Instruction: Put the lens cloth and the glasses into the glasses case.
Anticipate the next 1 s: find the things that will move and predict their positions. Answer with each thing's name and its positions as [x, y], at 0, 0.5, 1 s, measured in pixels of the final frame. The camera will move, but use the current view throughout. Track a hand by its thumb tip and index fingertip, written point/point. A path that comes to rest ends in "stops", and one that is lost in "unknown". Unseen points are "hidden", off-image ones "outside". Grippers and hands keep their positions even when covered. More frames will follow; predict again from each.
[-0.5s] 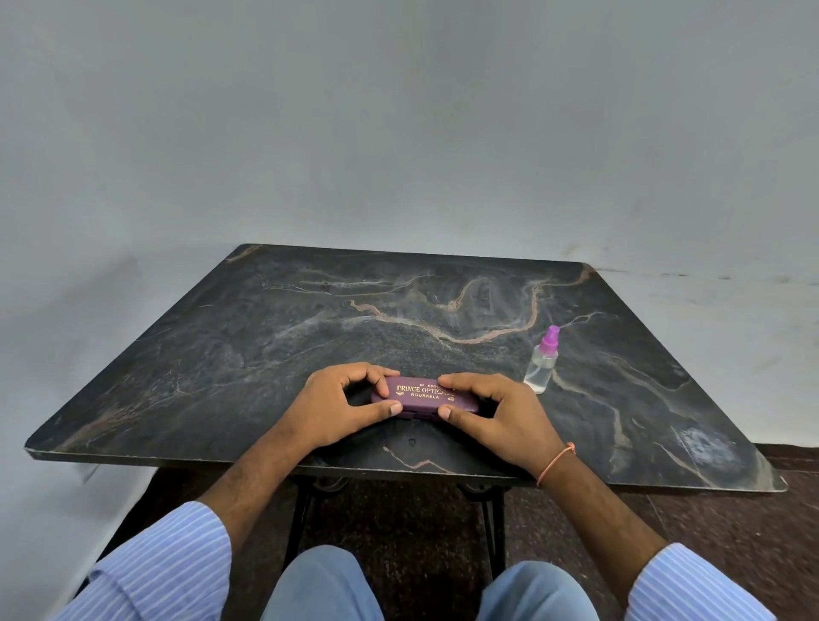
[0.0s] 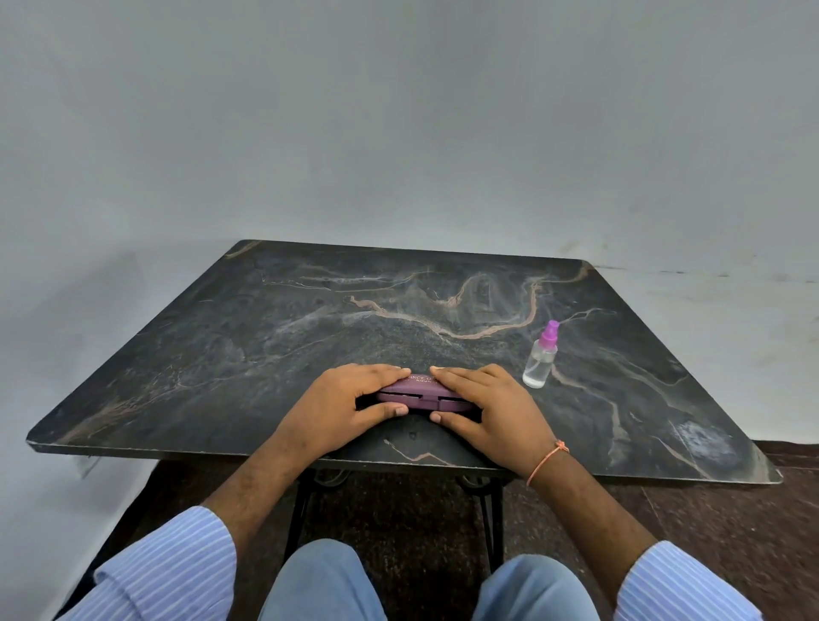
left hand: [404, 409]/[409, 368] [404, 407]/[406, 363] [407, 415]/[400, 346]
right hand: [433, 413]/[432, 367] [434, 411]/[432, 369] [449, 416]/[456, 356]

